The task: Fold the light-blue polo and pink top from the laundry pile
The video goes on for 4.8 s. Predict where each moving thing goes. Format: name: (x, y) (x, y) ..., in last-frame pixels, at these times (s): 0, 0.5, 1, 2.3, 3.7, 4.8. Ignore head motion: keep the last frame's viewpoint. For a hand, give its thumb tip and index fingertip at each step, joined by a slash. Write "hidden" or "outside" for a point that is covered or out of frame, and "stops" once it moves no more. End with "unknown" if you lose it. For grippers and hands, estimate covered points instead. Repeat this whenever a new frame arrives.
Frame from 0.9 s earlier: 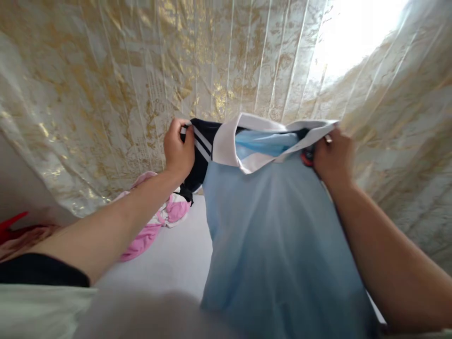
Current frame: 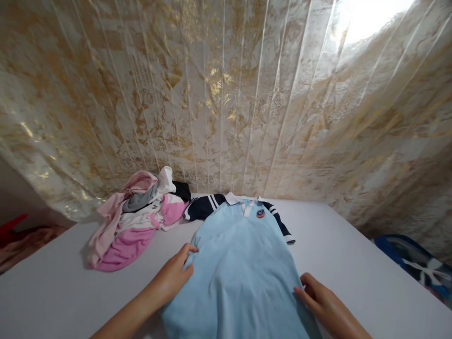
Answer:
light-blue polo shirt with navy sleeves: (239, 264) (226, 277) (230, 276) (240, 277) (234, 279) (238, 277)
left hand: (193, 265)/(197, 254) (167, 284)/(175, 280) (213, 242)/(212, 228) (198, 225)/(196, 224) (231, 220)/(232, 224) (237, 223)/(238, 224)
right hand: (295, 285)/(301, 292) (303, 296)/(311, 308) (304, 226)/(301, 225) (259, 243)/(255, 231) (242, 219)/(245, 223) (246, 222)/(249, 224)

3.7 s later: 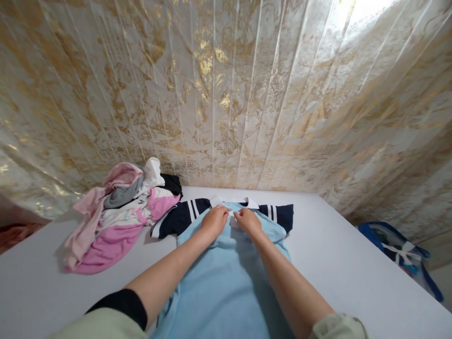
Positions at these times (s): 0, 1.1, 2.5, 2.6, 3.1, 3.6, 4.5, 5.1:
left hand: (225, 214)/(226, 218) (231, 216)/(232, 217) (233, 215)/(232, 217) (234, 216)/(232, 216) (231, 218)/(229, 217) (231, 218)/(230, 217) (231, 218)/(231, 215) (232, 222)/(234, 222)

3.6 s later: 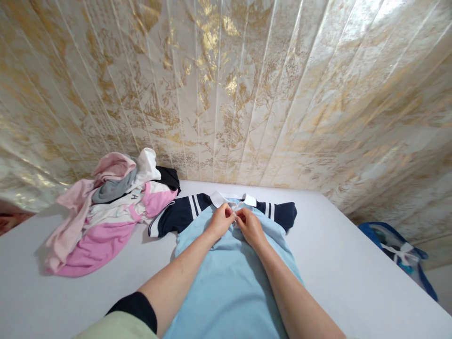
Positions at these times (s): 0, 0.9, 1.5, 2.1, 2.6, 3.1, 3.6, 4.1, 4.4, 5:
left hand: (233, 216)/(232, 215) (233, 216)/(232, 213) (234, 220)/(236, 221) (230, 206)/(231, 208) stops
right hand: (237, 218)/(236, 218) (238, 218)/(237, 217) (240, 208)/(242, 210) (241, 210)/(240, 210) (237, 210)/(234, 209) (235, 210)/(234, 209) (234, 210)/(234, 209) (234, 210)/(235, 209) (235, 210)/(236, 209) (235, 205)/(237, 208)

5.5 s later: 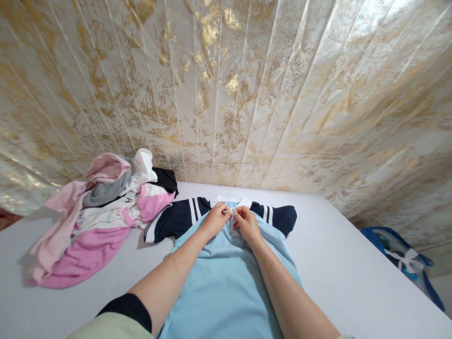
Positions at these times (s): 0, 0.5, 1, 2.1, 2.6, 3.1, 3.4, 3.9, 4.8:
left hand: (231, 212)/(230, 216) (230, 213)/(232, 218) (231, 213)/(233, 217) (230, 215)/(230, 214) (228, 215)/(229, 217) (227, 215)/(228, 217) (229, 215)/(230, 217) (233, 215)/(231, 216) (220, 206)/(215, 196)
right hand: (233, 211)/(235, 214) (233, 215)/(235, 215) (235, 216)/(236, 215) (235, 213)/(234, 213) (235, 216)/(231, 215) (235, 218)/(230, 216) (234, 214)/(234, 215) (235, 214)/(235, 214) (257, 209)/(254, 203)

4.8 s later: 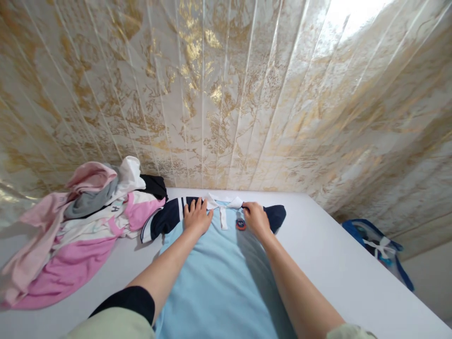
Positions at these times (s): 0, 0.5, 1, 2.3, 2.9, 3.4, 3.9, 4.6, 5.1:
light-blue polo shirt with navy sleeves: (219, 272) (221, 272) (221, 272) (223, 276) (221, 272) (222, 265) (223, 270) (226, 280) (228, 284)
left hand: (211, 210)/(206, 200) (211, 209)/(206, 200) (211, 209)/(206, 200) (212, 209)/(206, 199) (213, 209)/(207, 200) (213, 209)/(206, 197) (213, 209)/(205, 198) outside (231, 316)/(232, 304)
right hand: (246, 210)/(243, 205) (277, 209)/(277, 211) (288, 202)/(287, 208) (291, 216)/(288, 209) (253, 206)/(252, 206) (245, 200)/(245, 194) (267, 214)/(272, 207) (273, 224)/(274, 214) (257, 230)/(254, 218)

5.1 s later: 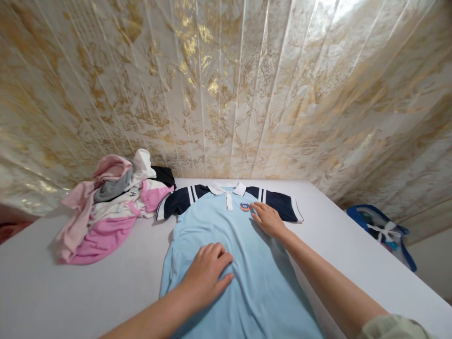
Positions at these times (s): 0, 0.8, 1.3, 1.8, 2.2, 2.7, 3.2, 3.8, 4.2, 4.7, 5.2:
light-blue polo shirt with navy sleeves: (230, 254) (224, 255) (221, 255) (222, 248) (223, 246) (222, 248) (221, 259) (223, 263) (224, 269) stops
left hand: (230, 274)/(231, 266) (171, 265)/(169, 269) (190, 211)/(191, 204) (207, 194)/(209, 191) (198, 186)/(203, 184) (189, 201)/(191, 194) (188, 215)/(193, 210) (175, 250)/(173, 239) (165, 270)/(164, 250) (149, 308)/(155, 278) outside
right hand: (256, 213)/(254, 203) (234, 223)/(232, 211) (206, 219)/(205, 207) (206, 219)/(206, 206) (206, 218)/(206, 205) (207, 219)/(207, 205) (207, 229)/(203, 217) (258, 257)/(253, 240) (259, 259)/(254, 241) (291, 338)/(279, 338) outside

